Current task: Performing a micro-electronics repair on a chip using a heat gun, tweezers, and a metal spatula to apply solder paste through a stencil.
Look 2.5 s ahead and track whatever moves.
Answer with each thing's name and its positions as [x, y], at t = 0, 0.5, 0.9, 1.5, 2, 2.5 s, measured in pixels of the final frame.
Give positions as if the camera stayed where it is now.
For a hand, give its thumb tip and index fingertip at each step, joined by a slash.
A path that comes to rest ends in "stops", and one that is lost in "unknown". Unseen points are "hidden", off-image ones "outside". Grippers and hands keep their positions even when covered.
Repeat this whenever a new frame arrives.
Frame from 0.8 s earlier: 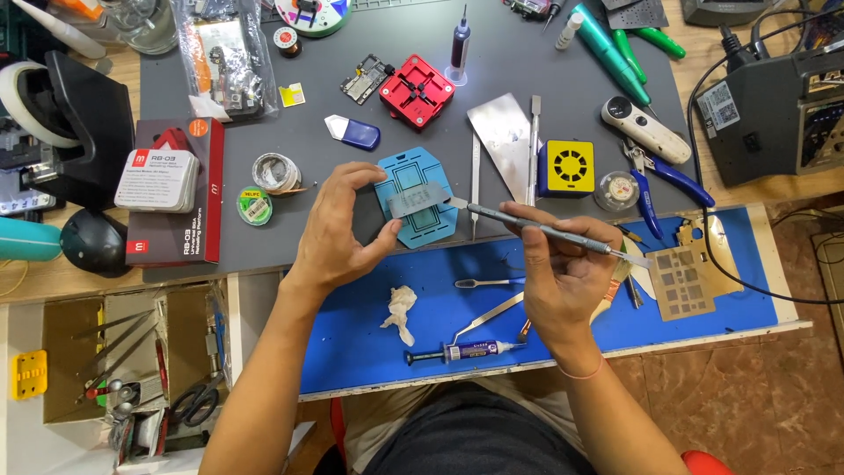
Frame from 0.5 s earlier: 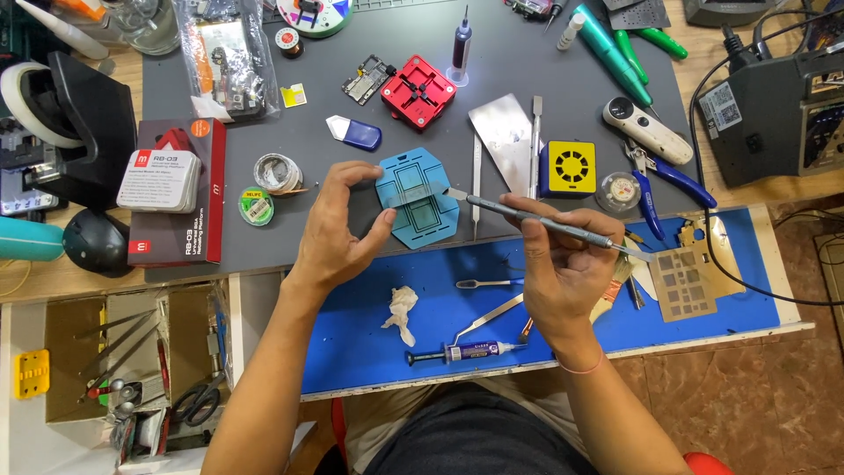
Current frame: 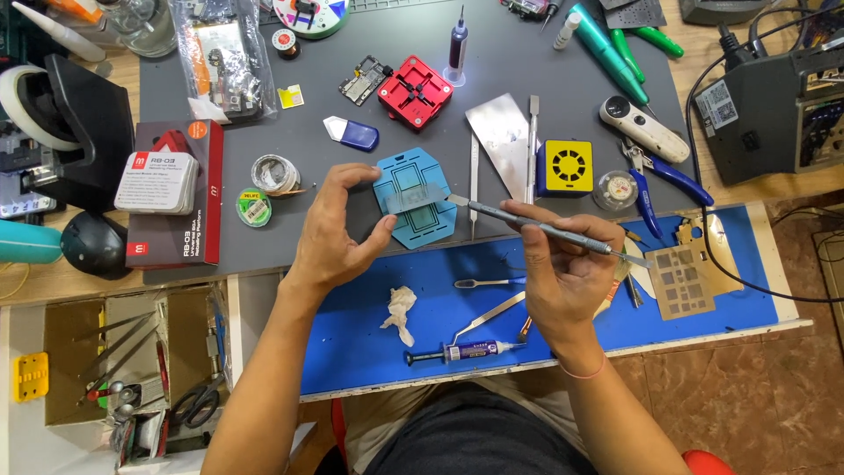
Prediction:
square metal stencil: [414, 198] [423, 213] [424, 212] [423, 214] [422, 213] [418, 206]
gray-handled metal spatula knife: [543, 228] [628, 229] [640, 236] [624, 233] [613, 236] [563, 231]
left hand: [391, 214]/[374, 170] [414, 249]/[399, 185] [423, 245]/[392, 190] [419, 246]/[393, 194] [415, 243]/[394, 194] [414, 239]/[388, 184]
right hand: [527, 228]/[560, 221] [614, 222]/[653, 227] [623, 233]/[647, 226] [604, 232]/[630, 225] [597, 236]/[621, 223] [558, 237]/[566, 219]

